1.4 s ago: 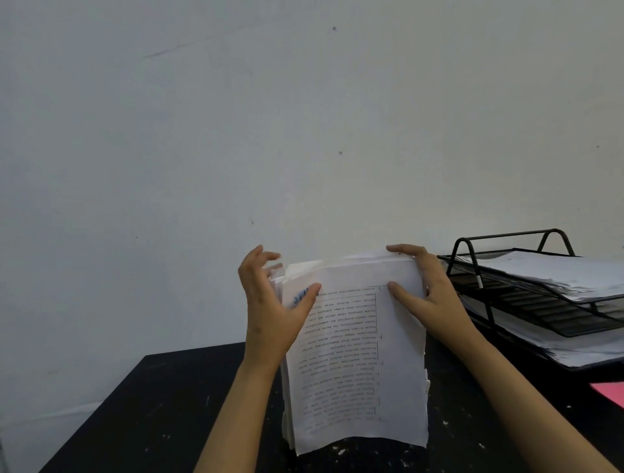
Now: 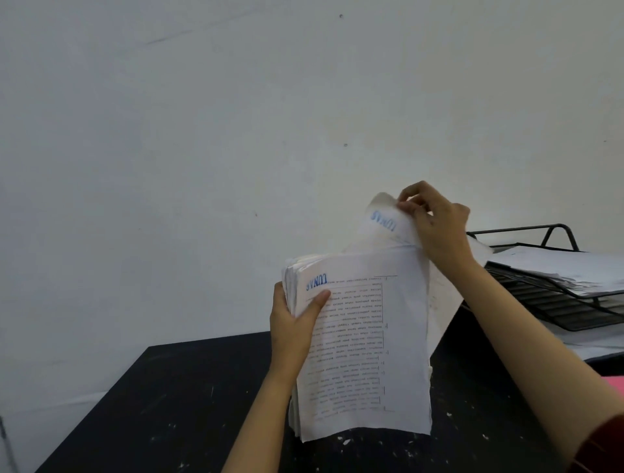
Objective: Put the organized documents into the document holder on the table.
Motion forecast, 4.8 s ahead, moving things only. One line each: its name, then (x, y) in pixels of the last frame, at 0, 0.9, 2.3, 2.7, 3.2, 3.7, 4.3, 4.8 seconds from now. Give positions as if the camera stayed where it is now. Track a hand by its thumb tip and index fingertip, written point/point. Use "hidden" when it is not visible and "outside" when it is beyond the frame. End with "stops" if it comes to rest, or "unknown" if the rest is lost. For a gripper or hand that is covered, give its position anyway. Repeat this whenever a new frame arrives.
thick stack of white documents: (361, 343) (359, 341) (362, 343) (358, 348) (351, 335) (350, 335) (359, 390) (359, 400)
single stamped paper sheet: (429, 263) (509, 320) (366, 347) hidden hidden hidden hidden hidden
left hand: (329, 292)/(309, 281) (329, 281)/(311, 276) (330, 283)/(313, 272) (318, 263)/(292, 244) (314, 333)/(300, 319) (310, 341)/(302, 330) (316, 373)/(305, 376) (319, 391)/(293, 389)
right hand: (407, 203)/(401, 201) (524, 206)/(508, 203) (386, 293)/(406, 274) (399, 287)/(403, 259) (390, 339)/(399, 304) (385, 346)/(398, 319) (394, 381)/(401, 373) (393, 390)/(411, 383)

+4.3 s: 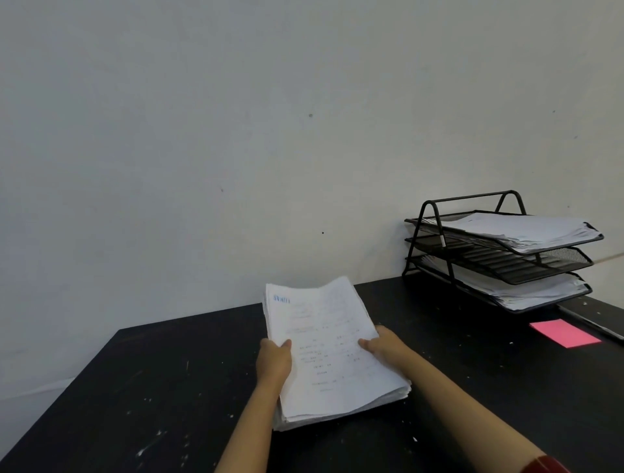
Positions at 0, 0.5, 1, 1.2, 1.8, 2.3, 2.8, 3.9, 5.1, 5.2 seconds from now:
thick stack of white documents: (330, 351) (330, 361) (314, 359) (314, 359) (314, 359) (314, 359) (314, 359) (318, 361) (346, 332) (352, 314)
black mesh sliding tray: (502, 259) (502, 259) (502, 259) (502, 259) (512, 258) (560, 264) (609, 276) (593, 281) stops
left hand: (287, 339)/(278, 343) (291, 355)/(267, 355) (365, 323)/(349, 311) (434, 318)/(430, 307) (507, 292)/(498, 288) (538, 280)/(534, 291) (584, 299)/(562, 304) (266, 332)/(248, 329) (326, 324)/(313, 303) (331, 308)/(317, 288)
right hand: (359, 340)/(366, 333) (359, 347)/(376, 341) (457, 304)/(454, 306) (517, 300)/(507, 307) (526, 274)/(519, 288) (575, 294)/(569, 304) outside (383, 340)/(386, 356) (375, 310)/(399, 314) (383, 297)/(400, 290)

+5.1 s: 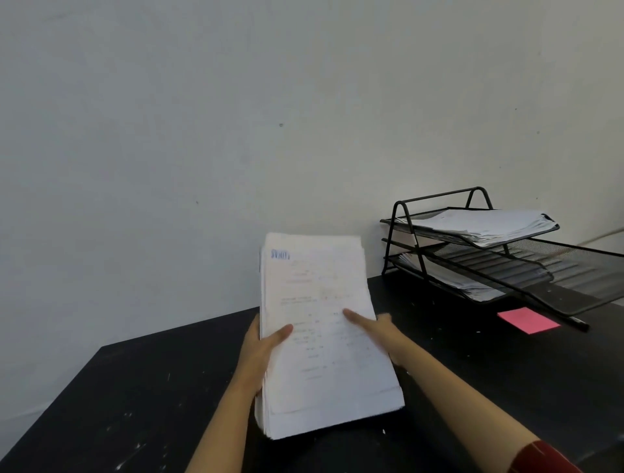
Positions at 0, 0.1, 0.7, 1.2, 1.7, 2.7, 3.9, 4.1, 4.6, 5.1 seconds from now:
thick stack of white documents: (324, 334) (328, 316) (344, 295) (347, 296) (342, 298) (460, 260) outside outside (617, 286) (579, 280)
left hand: (296, 327)/(285, 308) (301, 312)/(288, 293) (314, 291)/(300, 277) (307, 239)/(272, 213) (301, 256)/(271, 232) (422, 276)/(408, 262) (602, 279)/(584, 284) (590, 278)/(581, 284) (555, 275)/(545, 280) (521, 283)/(502, 281)
right hand: (345, 311)/(372, 313) (352, 298)/(370, 290) (372, 295)/(383, 269) (385, 228)/(399, 179) (380, 241)/(391, 192) (498, 251)/(499, 236) outside outside outside outside

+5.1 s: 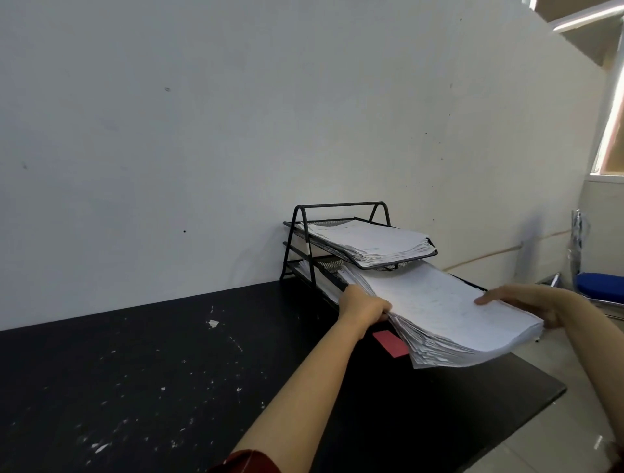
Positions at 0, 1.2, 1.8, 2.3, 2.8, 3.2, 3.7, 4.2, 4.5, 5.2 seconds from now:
thick stack of white documents: (439, 310) (423, 299) (406, 290) (378, 277) (369, 273) stops
black mesh sliding tray: (336, 277) (413, 315) (399, 305) (372, 286) (363, 281) stops
pink sticky note pad: (392, 343) (392, 343) (392, 343) (392, 343) (392, 343) (392, 343) (392, 343) (395, 342) (382, 344) (262, 321)
black and silver pen: (427, 337) (427, 337) (427, 337) (427, 337) (427, 337) (427, 337) (424, 327) (422, 327) (417, 342) (286, 311)
left hand: (389, 310)/(375, 306) (444, 359)/(401, 288) (416, 334)/(389, 288) (379, 304)/(351, 274) (362, 295)/(334, 267) (363, 309)/(345, 288) (387, 354)/(376, 334) (383, 363)/(378, 335) (359, 349)/(353, 338) (251, 332)/(254, 324)
right hand: (475, 307)/(487, 314) (477, 314)/(509, 313) (450, 300)/(485, 306) (433, 273)/(436, 282) (416, 265)/(418, 276) (419, 296)/(426, 290) (426, 337)/(436, 341) (395, 339)/(422, 344) (387, 342)/(398, 348) (274, 322)/(277, 316)

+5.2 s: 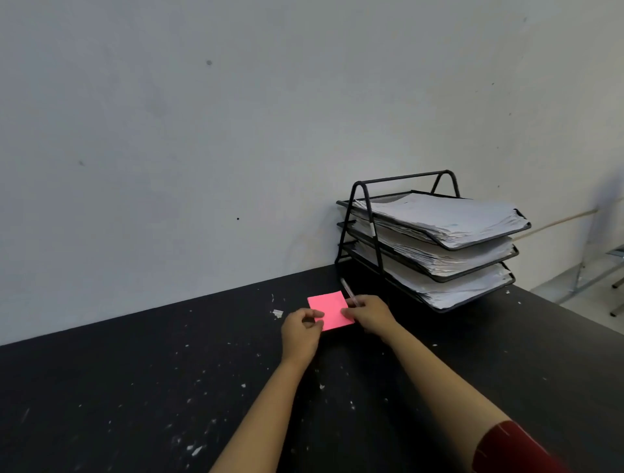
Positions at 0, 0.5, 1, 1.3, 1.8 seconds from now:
pink sticky note pad: (331, 310) (317, 297) (315, 293) (312, 288) (315, 286)
black and silver pen: (354, 298) (342, 285) (340, 292) (338, 284) (339, 283)
left hand: (322, 322)/(324, 314) (319, 308)/(305, 292) (320, 304)/(318, 295) stops
right hand: (343, 310)/(344, 304) (340, 295)/(344, 283) stops

